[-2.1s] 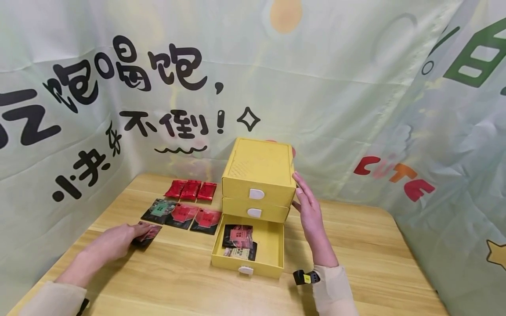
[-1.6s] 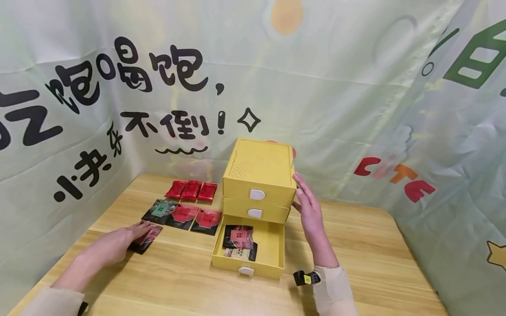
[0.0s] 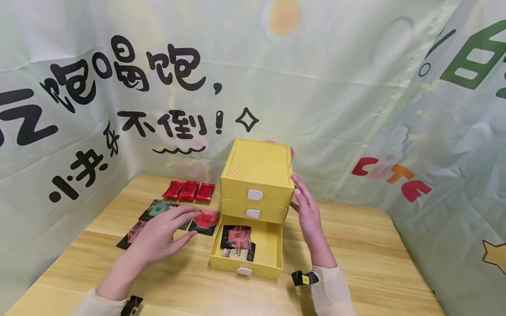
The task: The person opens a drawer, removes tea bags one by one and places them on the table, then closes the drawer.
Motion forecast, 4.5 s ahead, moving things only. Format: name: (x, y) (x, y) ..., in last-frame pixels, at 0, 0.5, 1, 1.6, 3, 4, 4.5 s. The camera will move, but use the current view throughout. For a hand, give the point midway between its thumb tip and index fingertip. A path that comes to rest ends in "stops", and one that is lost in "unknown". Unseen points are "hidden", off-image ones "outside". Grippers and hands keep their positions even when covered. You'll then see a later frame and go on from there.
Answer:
red and black tea bag: (236, 237) (236, 237) (236, 237) (239, 238) (242, 235) (243, 230) (231, 227)
left hand: (204, 224) (226, 236) (238, 241) (241, 243) (246, 236) (246, 233) (232, 229)

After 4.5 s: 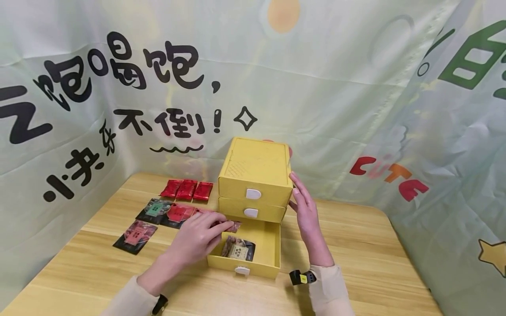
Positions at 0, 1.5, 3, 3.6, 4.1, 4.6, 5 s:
red and black tea bag: (229, 226) (169, 231) (168, 241) (166, 245) (166, 245) (163, 245) (160, 244)
left hand: (230, 229) (179, 234) (175, 251) (168, 247) (174, 242) (198, 232) (220, 230)

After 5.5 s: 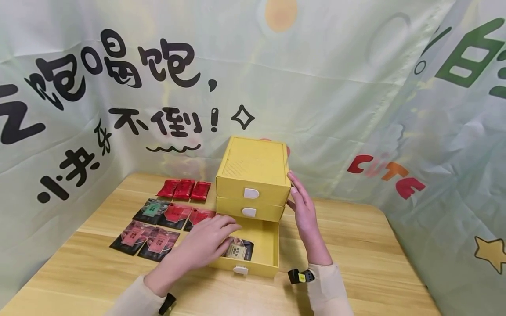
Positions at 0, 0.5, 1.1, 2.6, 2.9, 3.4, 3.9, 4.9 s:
cream and black tea bag: (239, 249) (239, 249) (238, 249) (245, 237) (232, 230) (201, 225) (188, 236) (192, 250)
left hand: (241, 235) (245, 244) (240, 251) (245, 237) (235, 233) (207, 227) (192, 236) (201, 244)

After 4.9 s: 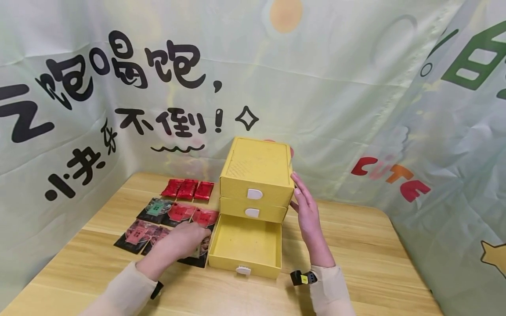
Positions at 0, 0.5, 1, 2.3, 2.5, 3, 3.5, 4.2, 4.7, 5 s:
left hand: (204, 244) (205, 237) (204, 245) (210, 243) (215, 237) (232, 247) (247, 270) (252, 280) stops

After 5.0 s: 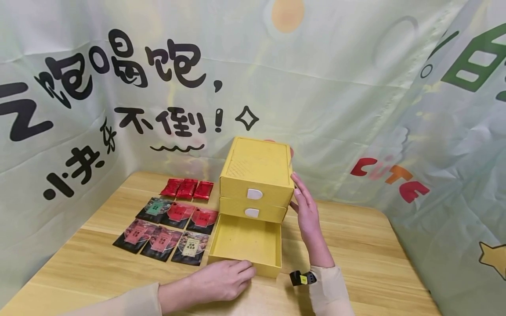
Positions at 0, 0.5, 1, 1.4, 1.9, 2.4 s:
yellow drawer with white handle: (246, 248) (247, 244) (247, 240) (248, 236) (249, 233) hidden
left hand: (250, 278) (250, 272) (248, 262) (248, 256) (250, 249) unknown

